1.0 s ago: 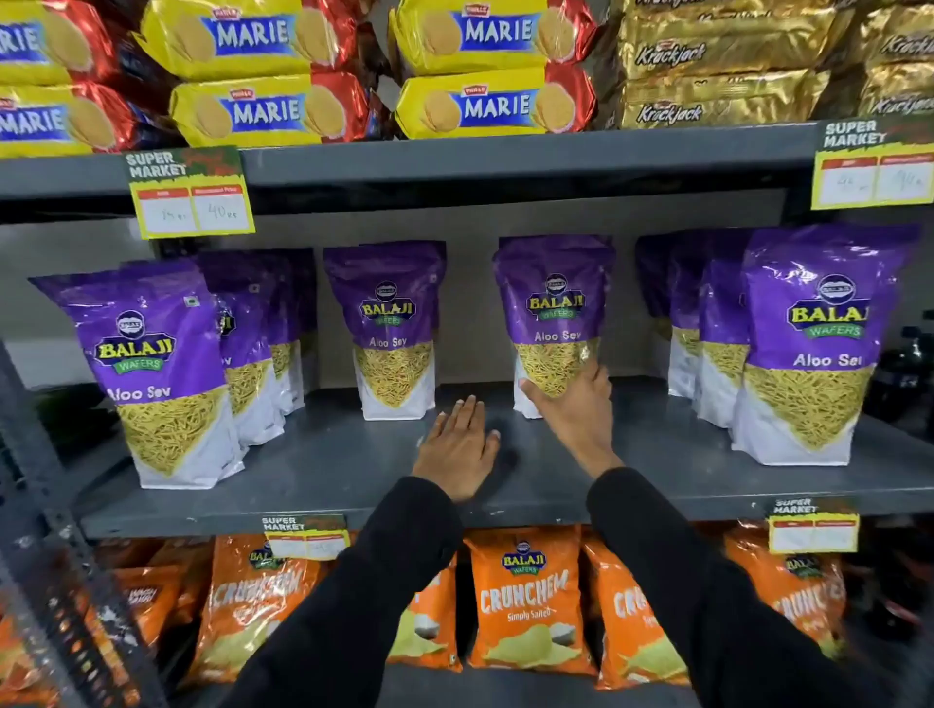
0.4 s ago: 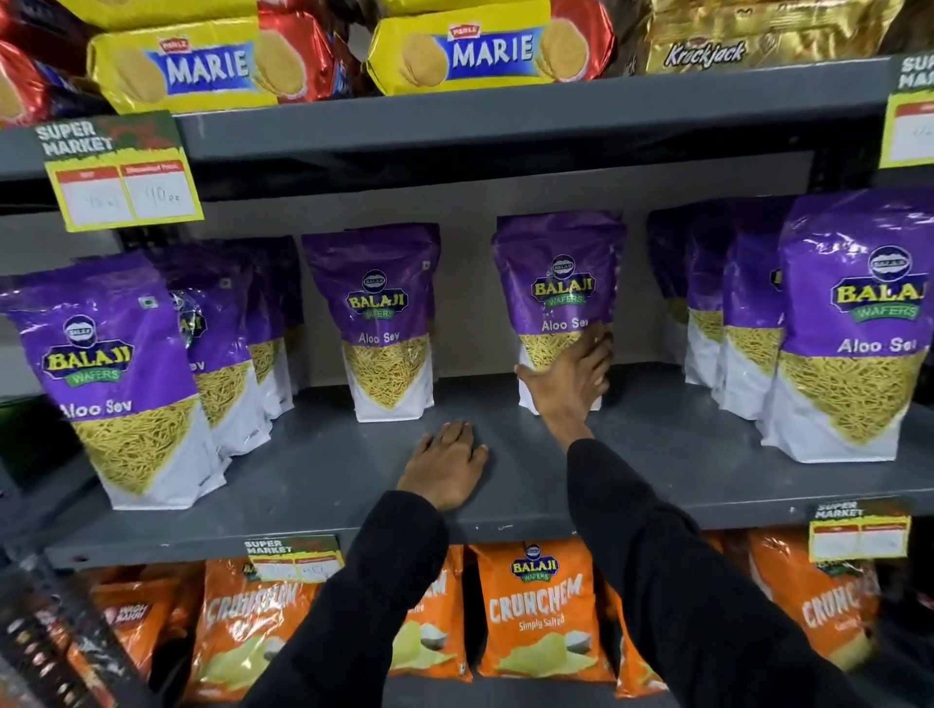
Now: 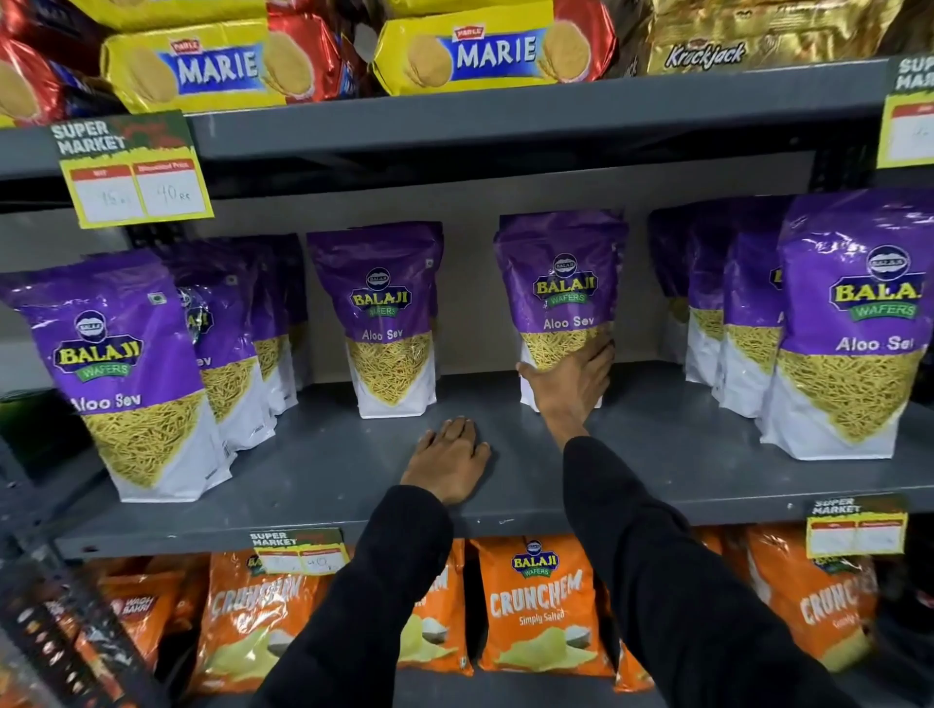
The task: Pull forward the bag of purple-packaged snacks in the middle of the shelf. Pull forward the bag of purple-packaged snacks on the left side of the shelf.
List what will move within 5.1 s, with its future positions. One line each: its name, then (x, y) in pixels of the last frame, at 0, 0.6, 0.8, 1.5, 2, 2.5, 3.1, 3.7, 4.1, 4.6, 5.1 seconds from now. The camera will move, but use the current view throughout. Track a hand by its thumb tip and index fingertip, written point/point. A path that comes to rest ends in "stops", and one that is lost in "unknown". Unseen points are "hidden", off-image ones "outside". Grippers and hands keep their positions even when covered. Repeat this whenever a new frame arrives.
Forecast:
purple Aloo Sev snack bag: (563, 309) (565, 316) (569, 325) (608, 341) (597, 341) stops
purple Aloo Sev snack bag: (384, 321) (384, 321) (384, 321) (384, 321) (384, 321) (384, 321) (384, 321) (384, 321) (381, 321) (389, 320) (374, 356)
left hand: (483, 444)/(470, 423) (484, 445)/(474, 426) (486, 445)/(472, 424) (485, 443)/(471, 422) (487, 445)/(472, 426) (484, 442)/(471, 422) (489, 448)/(472, 429) (294, 462)/(294, 455) (301, 460)/(302, 444) stops
right hand: (516, 365)/(609, 344) (516, 373)/(616, 353) (519, 381)/(623, 358) (548, 411)/(668, 384) (536, 408)/(657, 385) (536, 408)/(654, 386) (535, 431)/(656, 390) (345, 399)/(417, 370) (327, 375)/(426, 354) (342, 386)/(430, 360) (312, 444)/(425, 401)

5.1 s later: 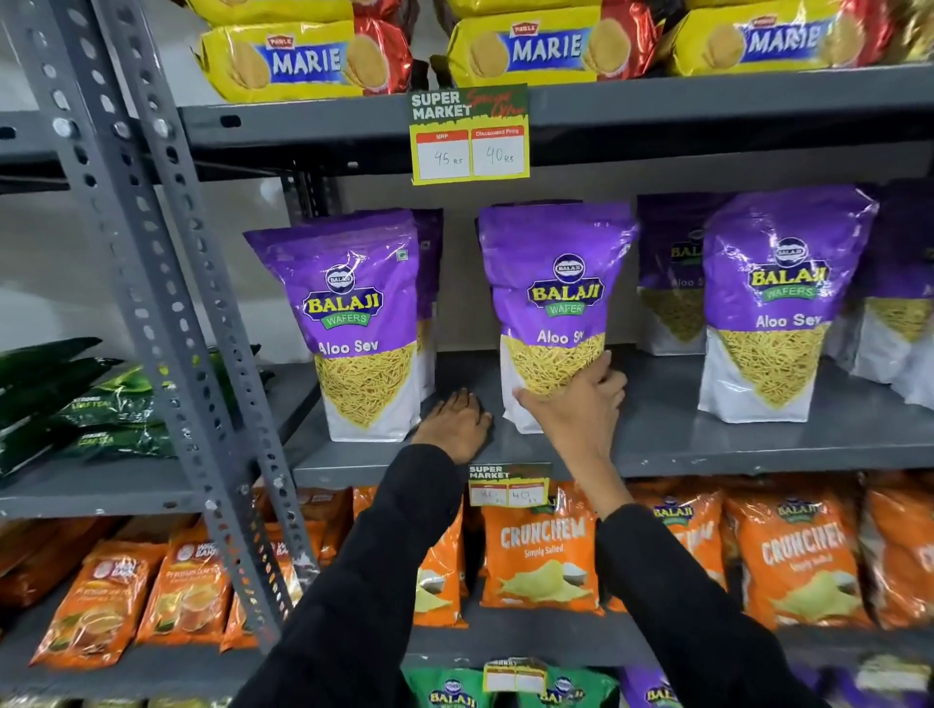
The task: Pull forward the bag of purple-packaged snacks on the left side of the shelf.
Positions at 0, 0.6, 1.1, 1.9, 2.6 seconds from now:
right hand: (512, 392)/(608, 357) (516, 415)/(616, 370) (520, 414)/(621, 370) (513, 396)/(603, 362) (513, 397)/(596, 360)

